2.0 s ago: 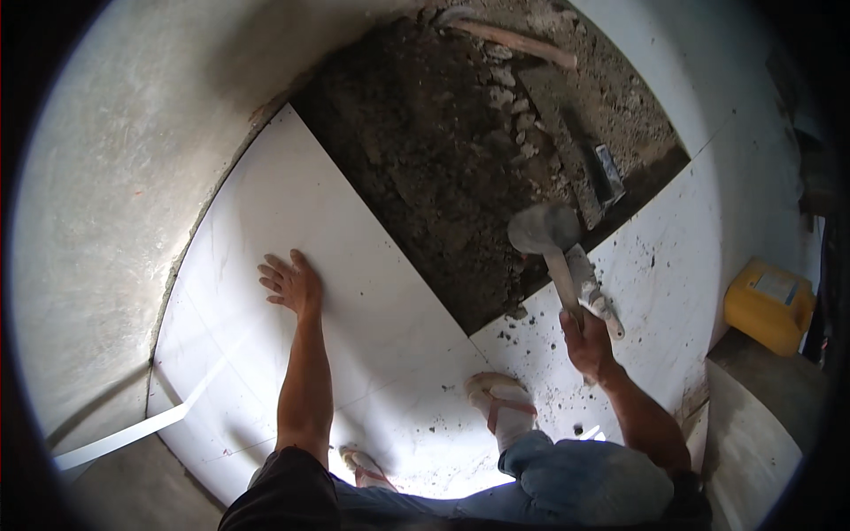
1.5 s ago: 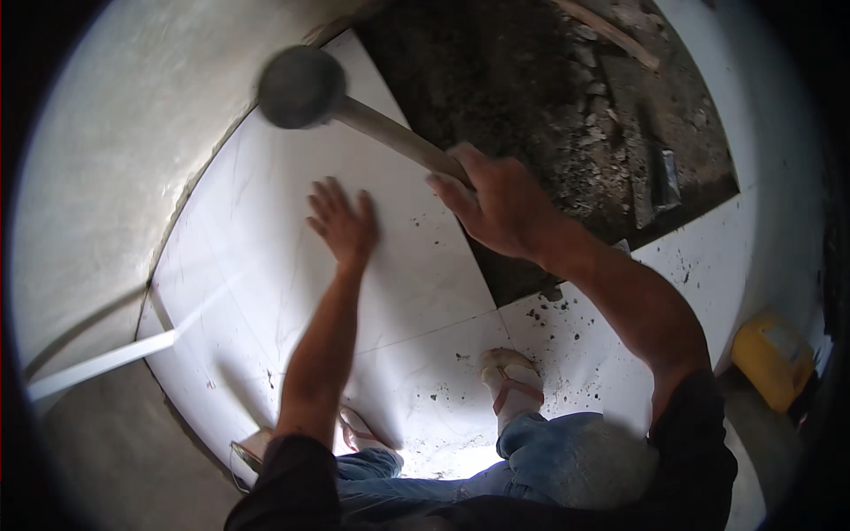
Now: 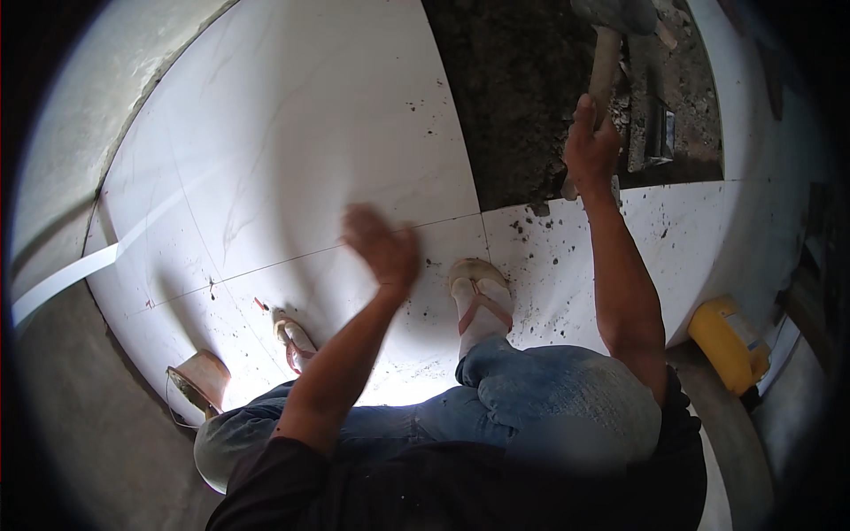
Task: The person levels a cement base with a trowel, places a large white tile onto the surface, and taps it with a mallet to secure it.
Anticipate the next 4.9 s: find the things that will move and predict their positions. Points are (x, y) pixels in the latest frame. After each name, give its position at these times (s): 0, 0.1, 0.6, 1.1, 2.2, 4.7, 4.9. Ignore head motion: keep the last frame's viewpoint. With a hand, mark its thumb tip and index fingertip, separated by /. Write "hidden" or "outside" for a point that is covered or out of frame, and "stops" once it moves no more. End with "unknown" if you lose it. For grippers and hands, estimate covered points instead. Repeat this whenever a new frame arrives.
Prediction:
rubber mallet with wooden handle: (607, 56) (582, 41) (365, 122) (333, 88) (501, 166) (434, 145) (437, 139)
left hand: (406, 224)/(363, 205) (455, 229)/(423, 195) (412, 263)/(399, 224) (418, 262)/(407, 222) (306, 263)/(269, 259) unknown
right hand: (576, 95)/(573, 114) (561, 90)/(562, 110) (426, 166)/(451, 161) (400, 130)/(430, 124) (550, 174)/(549, 204) (530, 168)/(529, 198) (535, 167)/(530, 197)

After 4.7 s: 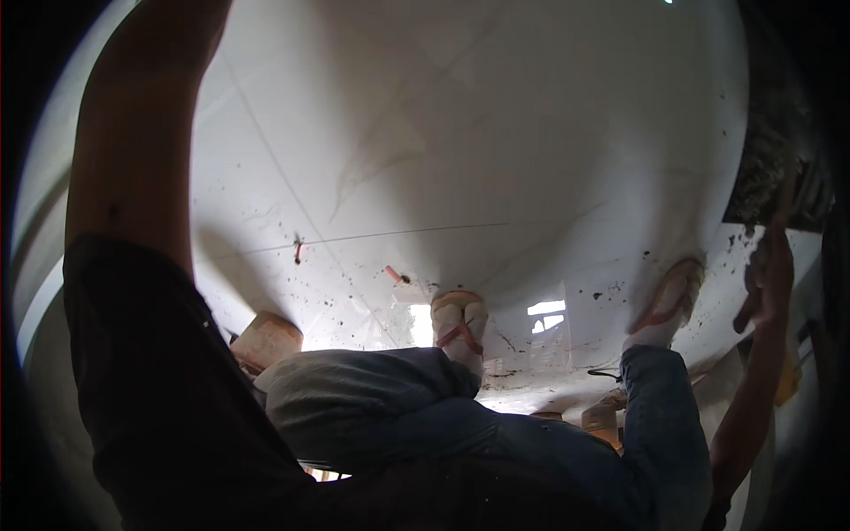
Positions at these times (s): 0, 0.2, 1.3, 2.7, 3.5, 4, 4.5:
rubber mallet with wooden handle: (784, 199) (792, 200) (766, 276) (736, 313) stops
small metal trowel: hidden hidden hidden (788, 250) (330, 248) (382, 226) (503, 219)
right hand: (777, 214)/(770, 239) (781, 217)/(770, 239) (757, 276)/(740, 293) (777, 255)/(786, 228) (365, 242)/(362, 219) (436, 226)/(428, 203) (554, 228)/(553, 204)

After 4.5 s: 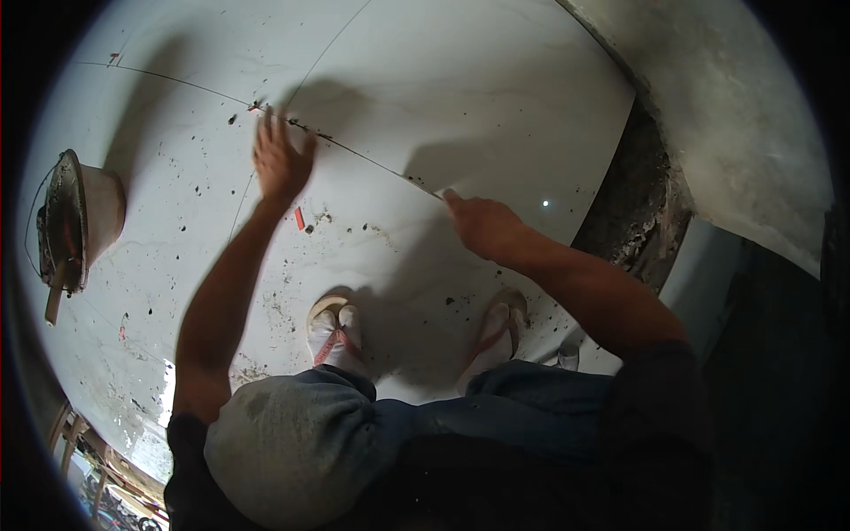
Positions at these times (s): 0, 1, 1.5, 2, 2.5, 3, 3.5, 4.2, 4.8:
rubber mallet with wooden handle: (558, 357) (558, 357) (558, 357) (558, 357) (558, 357) (558, 357) (558, 357) (565, 366) (595, 252)
small metal trowel: (429, 189) (488, 233) (544, 268) (551, 275) (572, 288) (628, 296) (615, 304) (606, 331) (606, 331)
left hand: (312, 133)/(280, 106) (341, 177)/(310, 139) (350, 177)/(320, 144) (437, 218)/(413, 181) (455, 235)/(438, 198) (567, 335)/(581, 306) (423, 182)/(403, 153) (416, 165)/(383, 129) (480, 229)/(477, 186)
right hand: (458, 212)/(459, 203) (506, 262)/(501, 251) (561, 294)/(556, 285) (565, 298)/(560, 289) (583, 307)/(577, 296) (612, 306)/(613, 306) (594, 313)/(603, 318) (571, 366)/(570, 372) (566, 278)/(559, 278)

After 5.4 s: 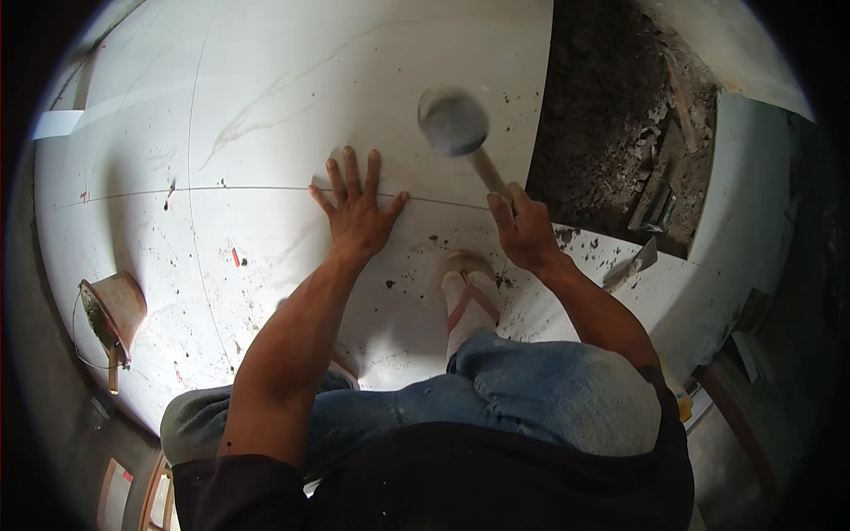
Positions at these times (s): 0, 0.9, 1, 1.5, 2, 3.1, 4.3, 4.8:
rubber mallet with wooden handle: (477, 155) (510, 137) (495, 126) (476, 113) (559, 100) (481, 77) (506, 4) outside
right hand: (485, 196)/(497, 206) (520, 173)/(529, 179) (523, 163)/(535, 170) (510, 155)/(524, 162) (552, 156)/(544, 165) (484, 149)/(492, 162) (499, 72)/(509, 88) outside/(516, 22)

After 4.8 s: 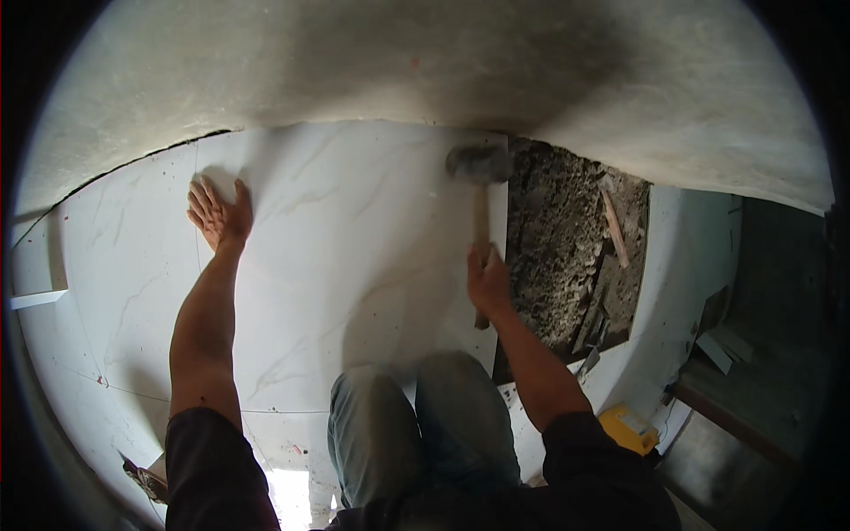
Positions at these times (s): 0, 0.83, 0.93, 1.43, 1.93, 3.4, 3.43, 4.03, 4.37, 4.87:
rubber mallet with wooden handle: (481, 196) (391, 271) stops
small metal trowel: (588, 364) (588, 364) (588, 364) (612, 313) hidden (436, 123) (445, 123) (536, 140) (520, 136) (568, 163)
left hand: (236, 184)/(198, 178) (228, 175)/(192, 167) (215, 182)/(180, 175) (225, 184)/(189, 178) (231, 178)/(195, 171) (231, 183)/(197, 173) (231, 183)/(197, 173) (237, 185)/(200, 175) (236, 186)/(201, 175) (230, 187)/(197, 177)
right hand: (475, 246)/(479, 252) (550, 319)/(561, 317) (575, 350)/(592, 356) (600, 325)/(615, 319) (356, 124)/(349, 109) (464, 144)/(460, 126) (471, 144)/(467, 127) (557, 159)/(554, 142) (551, 150)/(547, 133) (598, 186)/(607, 179)

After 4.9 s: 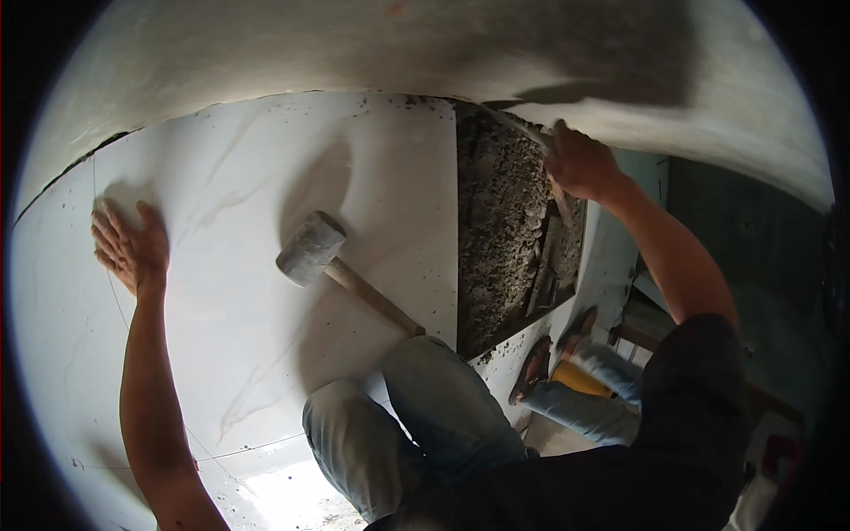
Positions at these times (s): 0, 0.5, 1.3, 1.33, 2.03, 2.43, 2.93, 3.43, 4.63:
rubber mallet with wooden handle: (341, 272) (341, 272) (341, 272) (341, 272) (341, 272) (341, 272) (379, 259) (420, 219) (450, 205)
small metal trowel: (523, 129) (484, 105) (508, 120) (511, 125) (513, 125) (541, 214) hidden hidden hidden
right hand: (558, 153)/(566, 146) (493, 118)/(498, 104) (542, 131)/(546, 126) (542, 135)/(546, 129) (528, 145)/(521, 122) (533, 238)/(541, 225) (391, 290)/(398, 281) (415, 250)/(418, 251) (422, 247)/(423, 249)

